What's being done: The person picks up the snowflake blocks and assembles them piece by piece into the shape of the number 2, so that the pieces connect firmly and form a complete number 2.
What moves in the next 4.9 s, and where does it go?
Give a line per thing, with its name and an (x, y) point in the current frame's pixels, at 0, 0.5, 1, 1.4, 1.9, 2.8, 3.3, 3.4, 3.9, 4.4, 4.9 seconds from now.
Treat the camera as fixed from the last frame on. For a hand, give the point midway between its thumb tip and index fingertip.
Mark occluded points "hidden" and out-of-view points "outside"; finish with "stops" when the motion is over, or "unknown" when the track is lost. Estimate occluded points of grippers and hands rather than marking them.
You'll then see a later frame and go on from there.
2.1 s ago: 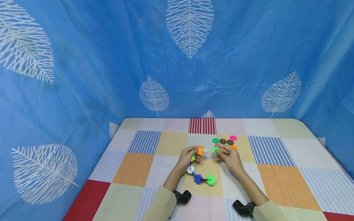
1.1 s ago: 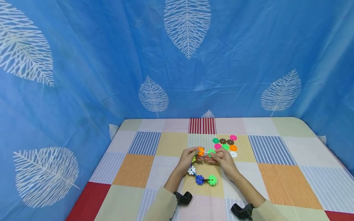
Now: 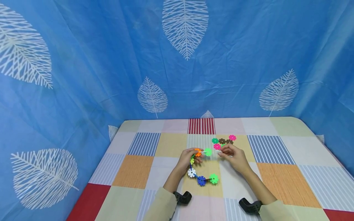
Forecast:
white snowflake block: (220, 152) (215, 152) (216, 155) (215, 153) (213, 152) (214, 152) (214, 153) (214, 154) (214, 154) (213, 154) (209, 156)
white snowflake block: hidden hidden hidden hidden (232, 153) (220, 153) (220, 154) (220, 154) (219, 155) (219, 154) (215, 156)
left hand: (202, 151) (202, 151) (204, 153) (203, 152) (202, 151) (202, 151) (203, 152) (203, 152) (203, 152) (203, 152) (207, 157)
right hand: (222, 152) (219, 153) (218, 157) (219, 153) (232, 155) (223, 151) (222, 152) (222, 153) (222, 154) (221, 152) (217, 154)

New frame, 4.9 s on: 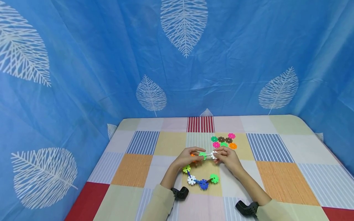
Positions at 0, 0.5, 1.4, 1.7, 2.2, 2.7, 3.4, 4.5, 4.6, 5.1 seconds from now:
white snowflake block: (214, 155) (214, 155) (212, 157) (212, 155) (208, 153) stops
pink snowflake block: (216, 145) (216, 145) (216, 145) (216, 145) (215, 145) (214, 152) stops
right hand: (216, 153) (214, 153) (213, 154) (213, 153) (218, 148) (215, 153) (218, 153) (216, 146) (218, 141) (217, 140)

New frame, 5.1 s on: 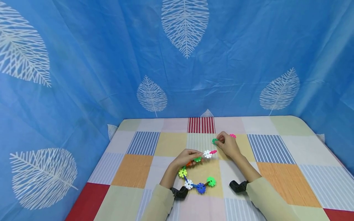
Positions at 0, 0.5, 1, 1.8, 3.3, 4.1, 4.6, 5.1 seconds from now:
multicolored snowflake block chain: (183, 173) (184, 173) (184, 173) (193, 157) (210, 153) (210, 153) (214, 148) (214, 147)
light green snowflake block: (198, 160) (198, 159) (198, 160) (203, 153) (208, 159) (208, 158) (212, 152) (212, 152)
white snowflake block: (207, 154) (208, 154) (208, 154) (213, 150) (203, 167) (203, 166) (207, 159) (207, 159)
pink snowflake block: (213, 152) (213, 152) (213, 152) (219, 149) (200, 171) (200, 171) (203, 162) (204, 163)
dark green snowflake block: (215, 141) (220, 150) (219, 151) (224, 148) (197, 177) (197, 177) (200, 168) (201, 168)
brown snowflake block: (222, 140) (222, 140) (222, 140) (222, 140) (222, 140) hidden hidden (221, 163)
pink snowflake block: (233, 136) (233, 136) (233, 136) (233, 136) (233, 136) (237, 141) (234, 153) (232, 158)
light green snowflake block: (224, 145) (224, 145) (224, 145) (224, 145) (224, 145) (227, 157) (229, 164) (226, 172)
left hand: (204, 156) (204, 155) (204, 156) (199, 146) (184, 147) (198, 175) (201, 166) (202, 168)
right hand: (218, 141) (222, 148) (221, 150) (227, 145) (220, 158) (225, 147) (223, 161) (225, 164)

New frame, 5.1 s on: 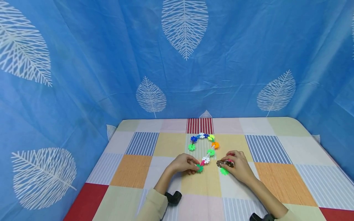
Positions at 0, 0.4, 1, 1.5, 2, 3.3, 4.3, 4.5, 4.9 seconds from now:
brown snowflake block: (220, 163) (220, 163) (211, 164) (206, 166) (206, 167) (205, 163) stops
pink snowflake block: (231, 160) (231, 160) (231, 160) (231, 160) (231, 160) (216, 161) (210, 166) stops
right hand: (224, 164) (222, 165) (214, 164) (208, 167) (208, 169) (219, 158) (212, 165) (214, 163) (225, 168)

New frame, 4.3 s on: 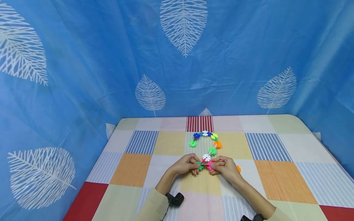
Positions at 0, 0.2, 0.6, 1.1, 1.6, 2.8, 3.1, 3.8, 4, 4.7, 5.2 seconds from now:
light green snowflake block: hidden hidden (225, 169) (225, 163) (218, 163) (216, 164) stops
brown snowflake block: hidden hidden hidden hidden hidden hidden (230, 163) (222, 165) stops
left hand: (201, 166) (202, 164) (202, 165) (207, 161) (209, 166) (208, 166) (210, 163) (217, 165) (218, 165) (217, 165) (220, 165)
right hand: (212, 164) (214, 162) (225, 167) (226, 164) (219, 165) (218, 163) (229, 160) (223, 162) (222, 163) (226, 158) (236, 169)

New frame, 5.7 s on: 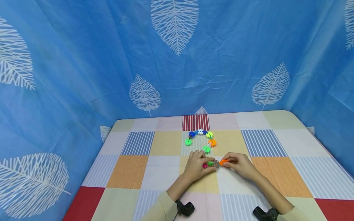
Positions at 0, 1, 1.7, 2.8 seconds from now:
left hand: (217, 165) (216, 165) (217, 167) (204, 162)

